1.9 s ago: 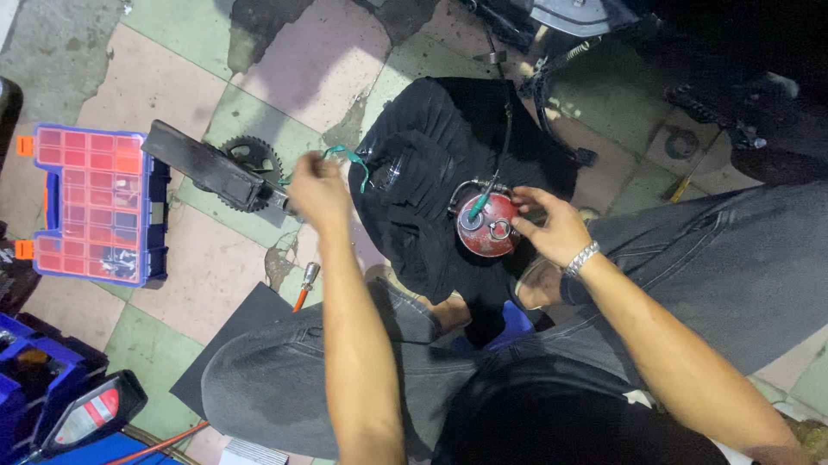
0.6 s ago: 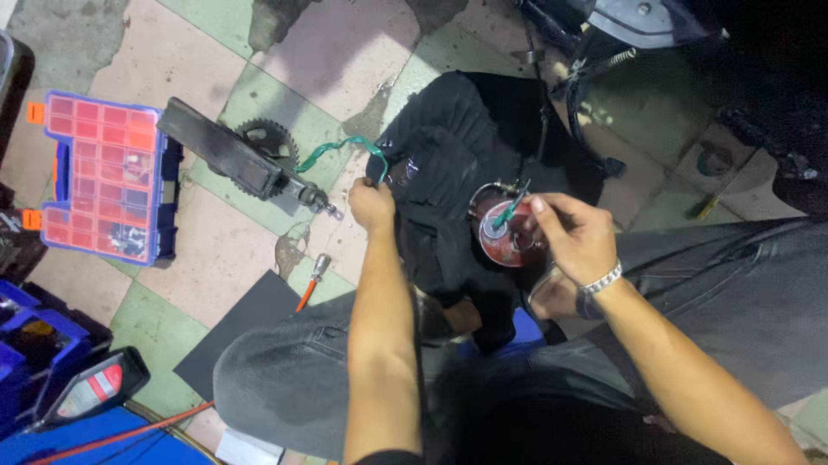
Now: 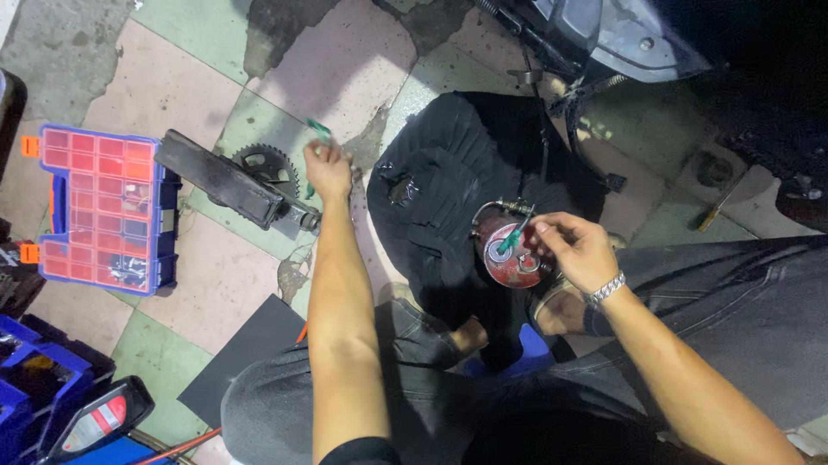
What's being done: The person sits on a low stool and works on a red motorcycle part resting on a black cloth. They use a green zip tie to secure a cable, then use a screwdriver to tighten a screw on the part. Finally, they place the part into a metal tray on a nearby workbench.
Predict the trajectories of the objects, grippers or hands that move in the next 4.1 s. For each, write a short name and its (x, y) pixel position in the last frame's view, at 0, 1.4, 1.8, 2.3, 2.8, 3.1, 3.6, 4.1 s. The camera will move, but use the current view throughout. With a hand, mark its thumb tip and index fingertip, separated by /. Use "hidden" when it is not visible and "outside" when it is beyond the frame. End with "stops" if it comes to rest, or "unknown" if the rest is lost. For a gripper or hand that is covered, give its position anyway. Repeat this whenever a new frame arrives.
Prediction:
long green tape strip: (320, 134) (303, 147) stops
crumpled green tape strip: (511, 239) (505, 233) (505, 236) (502, 241) (482, 212) (490, 208) (509, 236) (489, 245)
left hand: (343, 154)/(329, 142) (508, 222)/(507, 219) (498, 264)/(491, 245) (496, 254)/(493, 239) (493, 221)/(498, 224) (491, 214)/(495, 214) (506, 263)/(494, 234) (480, 241)/(480, 232)
right hand: (541, 227)/(532, 225) (513, 249)/(513, 235) (516, 246)/(520, 239) (500, 270)/(506, 265) (510, 247)/(499, 220) (505, 246)/(500, 225) (520, 264)/(522, 256) (508, 258)/(510, 250)

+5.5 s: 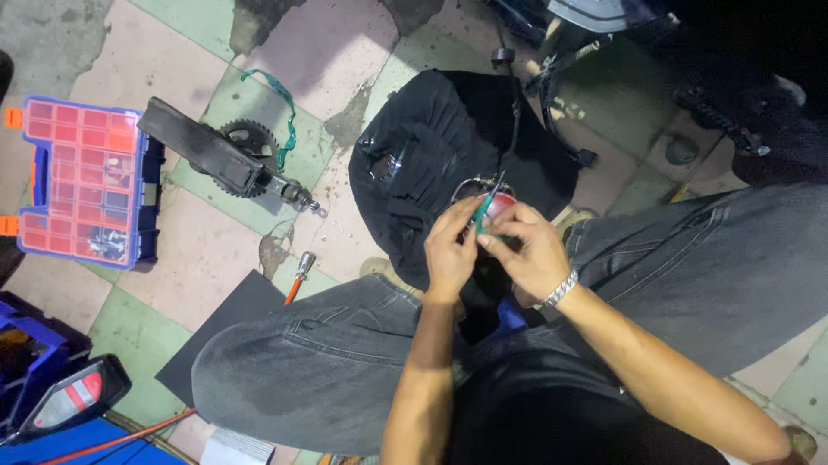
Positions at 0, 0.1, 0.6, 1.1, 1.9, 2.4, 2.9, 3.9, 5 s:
red round canister with black hose: (493, 216) (497, 215) (484, 235) (491, 226) (482, 234) (485, 232) (499, 222) (490, 232) (489, 234)
crumpled green tape strip: (481, 217) (475, 237) (477, 202) (497, 212) (462, 179) (475, 196) (460, 233) (479, 207) (461, 180)
left hand: (478, 225)/(477, 200) (471, 207)/(473, 197) (466, 186)/(469, 192) (494, 225)/(482, 201) (469, 185)/(473, 194) (484, 228)/(476, 206) (489, 213)/(478, 194) (485, 224)/(481, 210) (462, 206)/(464, 199)
right hand: (483, 242)/(489, 233) (487, 239)/(488, 237) (487, 214)/(489, 204) (504, 221)/(510, 221) (483, 211)/(485, 195) (498, 215)/(501, 211) (441, 283)/(447, 274) (498, 221)/(502, 217) (493, 219)/(496, 209)

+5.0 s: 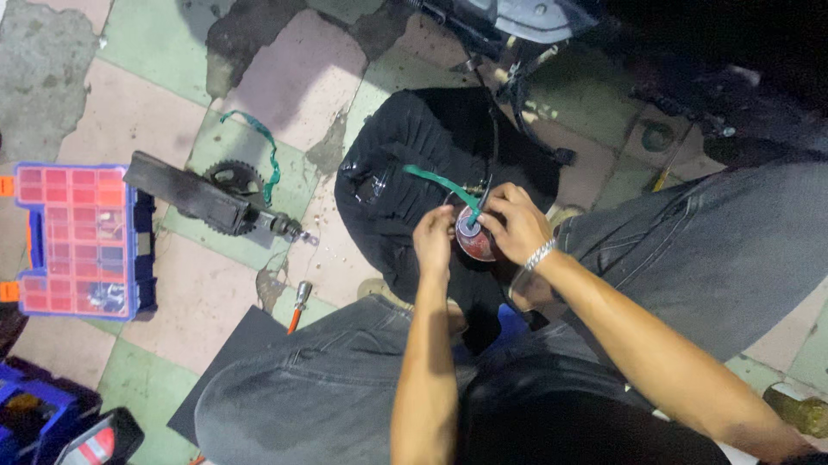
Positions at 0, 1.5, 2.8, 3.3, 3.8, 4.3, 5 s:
red round canister with black hose: (480, 235) (474, 228) (478, 228) (472, 249) (466, 234) (459, 235) (456, 221)
crumpled green tape strip: (446, 185) (471, 220) (463, 239) (448, 262) (563, 359) (275, 160) (262, 140)
left hand: (451, 210)/(453, 203) (432, 236)/(427, 217) (460, 245)/(460, 228) (422, 247)/(436, 259) (481, 283)/(501, 286) (302, 167)/(280, 149) (266, 152)/(259, 147)
right hand: (482, 220)/(484, 209) (483, 257)/(489, 248) (476, 244)/(475, 234) (462, 245)/(451, 226) (463, 211)/(468, 202) (466, 223)/(458, 195) (467, 211)/(467, 183)

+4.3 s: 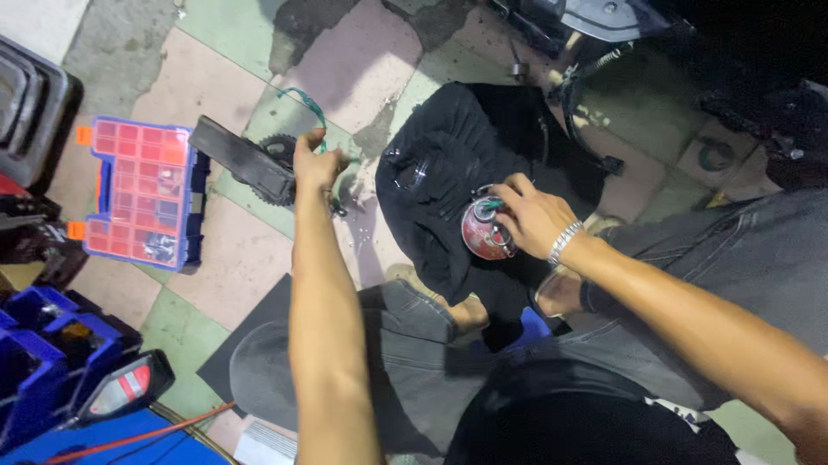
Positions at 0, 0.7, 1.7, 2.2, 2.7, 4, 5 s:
crumpled green tape strip: (320, 145) (308, 123) (302, 142) stops
short green tape strip: (492, 205) (492, 205) (495, 203) (491, 200) (488, 203) (479, 226) (480, 210)
left hand: (342, 155)/(323, 137) (309, 139)/(303, 134) (478, 206)/(485, 189) (488, 211)/(481, 192) (479, 203)/(481, 193) (469, 220)/(472, 203) (480, 207)/(486, 199)
right hand: (498, 219)/(493, 190) (500, 207)/(503, 179) (497, 210)/(499, 197) (497, 211)/(500, 206) (504, 199)/(499, 206) (488, 231)/(485, 238) (491, 221)/(488, 205)

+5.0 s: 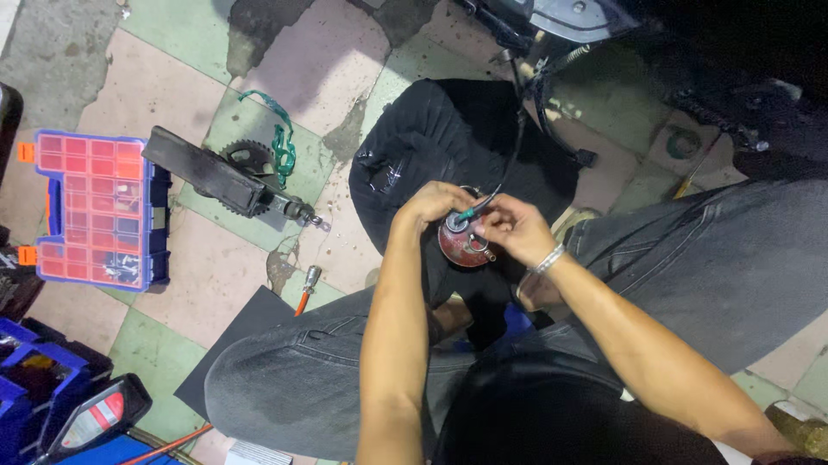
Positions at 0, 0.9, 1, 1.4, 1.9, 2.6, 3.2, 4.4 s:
red round canister with black hose: (467, 240) (472, 240) (468, 241) (471, 236) (463, 224) (466, 229) (463, 229) (478, 232)
short green tape strip: (466, 216) (455, 220) (454, 212) (458, 193) (460, 201) (475, 215) (519, 214) (380, 52)
left hand: (465, 211)/(471, 203) (459, 219)/(462, 203) (452, 209)/(454, 199) (460, 196)/(460, 196) (455, 208)/(451, 199) (456, 212)/(453, 203) (456, 215)/(453, 206) (392, 184)/(379, 144)
right hand: (478, 229)/(475, 212) (467, 216)/(466, 229) (476, 212)/(475, 227) (474, 211)/(471, 197) (476, 243)/(472, 228) (477, 236)/(483, 238) (537, 246)/(545, 254) (508, 270)/(508, 237)

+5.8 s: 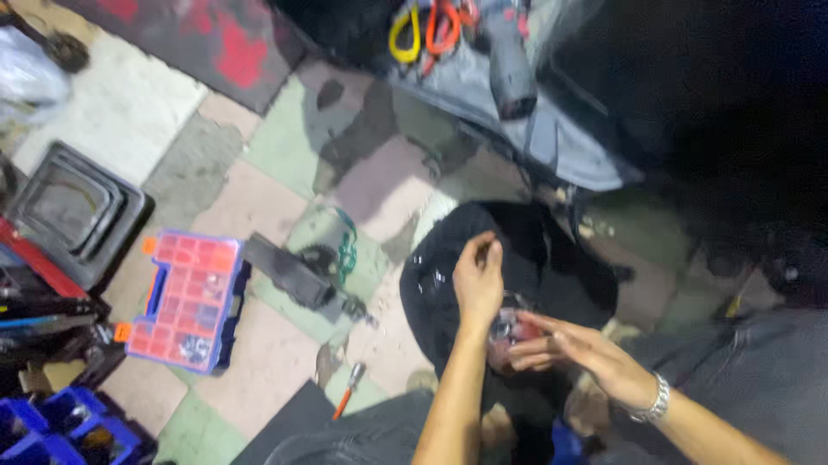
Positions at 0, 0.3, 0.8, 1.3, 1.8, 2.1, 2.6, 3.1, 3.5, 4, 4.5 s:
red round canister with black hose: (514, 342) (504, 331) (481, 294) stops
black cloth: (507, 284) (507, 284) (479, 247) (475, 254) (473, 260) (488, 254) (462, 256) (482, 252) (463, 241) (493, 251) (447, 279)
yellow-handled screwdriver: (734, 306) (734, 306) (734, 306) (734, 306) (734, 306) (734, 306) (686, 270) (635, 299) (617, 306) (581, 320) (512, 346)
green tape roll: (724, 260) (724, 260) (724, 260) (724, 260) (724, 260) (724, 260) (724, 260) (724, 260) (724, 260) (654, 260) (468, 354)
left hand: (495, 241)/(492, 232) (498, 296)/(499, 291) (476, 333)/(430, 327) (451, 328)/(449, 333) (460, 336)/(451, 338) (478, 341)/(435, 334) (509, 383)/(502, 381) (546, 369)/(536, 370) (563, 397)/(530, 378) (560, 370)/(539, 354) (486, 369)/(466, 326)
right hand: (552, 332)/(519, 314) (544, 310)/(535, 293) (529, 384)/(530, 351) (544, 322)/(556, 325) (531, 314)/(537, 314) (534, 307)/(538, 295) (683, 264)/(701, 272) (629, 307)/(630, 297) (645, 268)/(656, 265) (647, 245)/(662, 246) (478, 343)/(490, 300)

